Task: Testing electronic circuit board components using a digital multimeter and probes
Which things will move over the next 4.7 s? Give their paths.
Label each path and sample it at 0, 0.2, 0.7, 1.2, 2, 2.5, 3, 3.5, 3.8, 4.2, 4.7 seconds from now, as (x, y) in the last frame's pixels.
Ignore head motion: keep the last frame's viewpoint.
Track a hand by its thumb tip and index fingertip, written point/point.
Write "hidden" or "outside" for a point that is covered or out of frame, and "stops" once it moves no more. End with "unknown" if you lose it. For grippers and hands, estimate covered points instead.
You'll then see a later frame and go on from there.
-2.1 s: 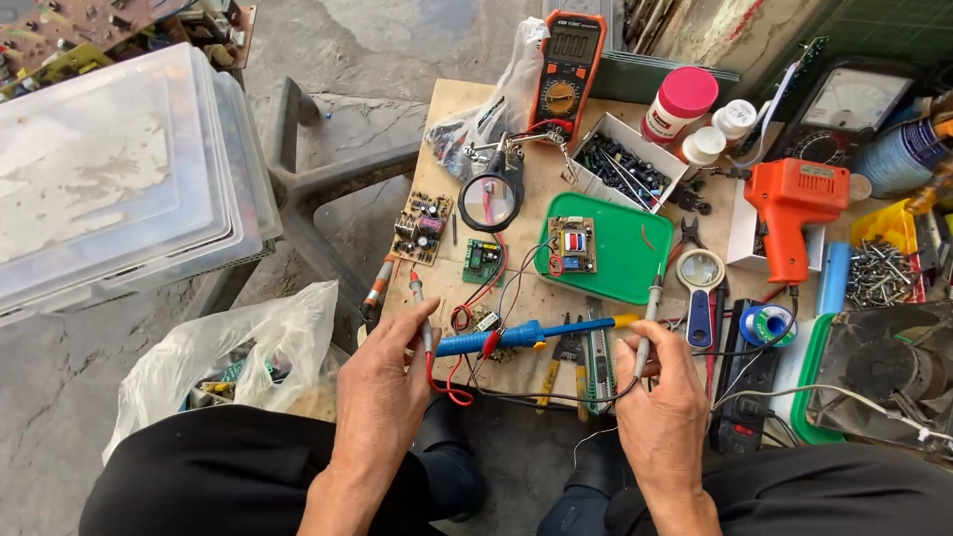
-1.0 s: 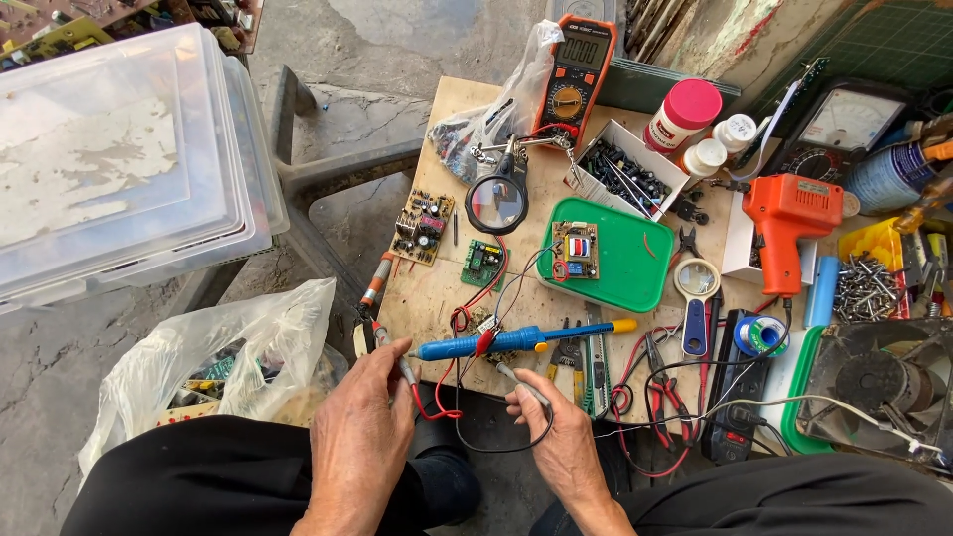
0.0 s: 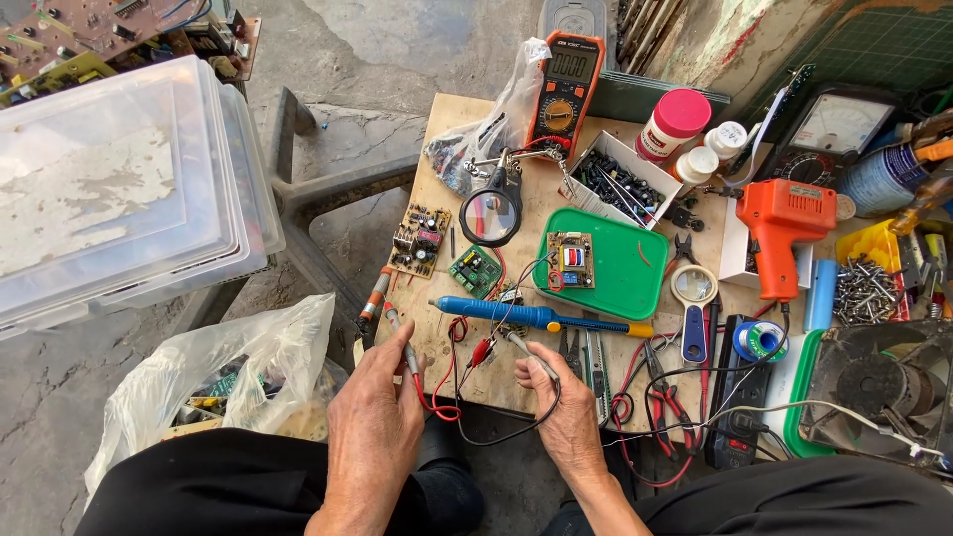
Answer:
grey test probe with red lead: (405, 345) (402, 336) (442, 299) (449, 248) (552, 182) (553, 210) stops
grey test probe with black lead: (533, 356) (534, 357) (663, 352) (702, 307) (721, 220) (672, 226) (647, 239) stops
left hand: (418, 365)/(410, 320) (416, 363)/(410, 316) (457, 320)/(460, 277) (460, 274)/(463, 222) (555, 202)/(550, 168) (549, 220)/(551, 206) stops
right hand: (530, 366)/(525, 347) (530, 371)/(527, 346) (644, 373)/(652, 337) (678, 318)/(694, 285) (712, 230)/(724, 202) (674, 224)/(664, 223) (650, 233)/(639, 238) (641, 233)/(631, 236) (634, 235)/(624, 238) (630, 235)/(622, 236) (640, 230)/(627, 237)

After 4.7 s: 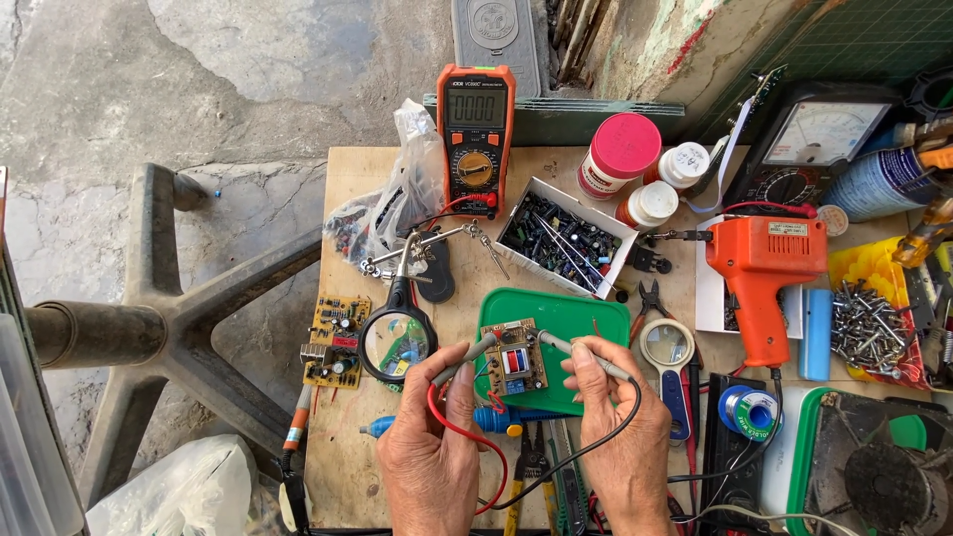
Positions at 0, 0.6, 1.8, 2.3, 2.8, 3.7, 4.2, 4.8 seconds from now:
grey test probe with red lead: (466, 356) (473, 355) (468, 355) (474, 356) (481, 356) (492, 359) (503, 350) (505, 354)
left hand: (466, 377)/(468, 352) (476, 373)/(477, 353) (473, 379)/(469, 347) (476, 374)/(476, 349) (482, 374)/(484, 351) (498, 381)/(498, 351) (514, 369)/(514, 340) (521, 366)/(514, 337)
right hand: (583, 354)/(571, 348) (582, 354)/(571, 348) (578, 355)/(567, 350) (571, 374)/(571, 356) (578, 371)/(573, 359) (580, 368)/(572, 358) (582, 350)/(577, 346) (578, 350)/(572, 345)

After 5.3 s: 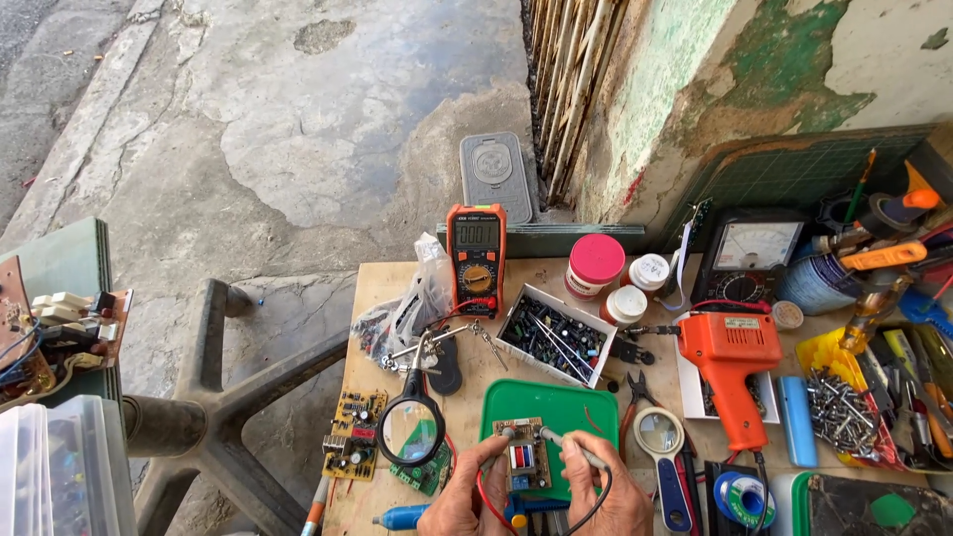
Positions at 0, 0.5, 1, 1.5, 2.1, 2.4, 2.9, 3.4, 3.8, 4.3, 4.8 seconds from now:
left hand: (506, 456)/(502, 432) (500, 457)/(503, 435) (500, 456)/(504, 435) (501, 457)/(503, 438) (496, 470)/(499, 446) (485, 478)/(490, 453) (479, 475)/(483, 452) (486, 477)/(491, 454) (492, 479)/(493, 451) (494, 481)/(497, 454) (498, 482)/(501, 458)
right hand: (572, 440)/(564, 438) (572, 442)/(566, 437) (573, 441)/(567, 436) (573, 441)/(567, 436) (574, 448)/(562, 446) (565, 460)/(562, 451) stops

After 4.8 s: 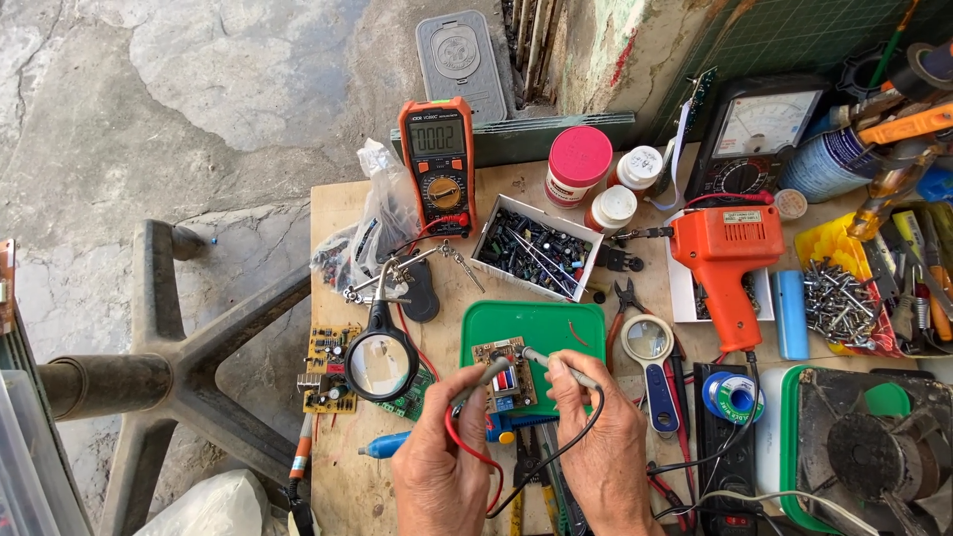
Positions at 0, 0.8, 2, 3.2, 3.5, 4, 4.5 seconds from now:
left hand: (481, 399)/(483, 375) (478, 391)/(484, 365) (481, 393)/(485, 364) (483, 394)/(487, 366) (487, 388)/(498, 367) (495, 383)/(496, 360) (503, 389)/(502, 363)

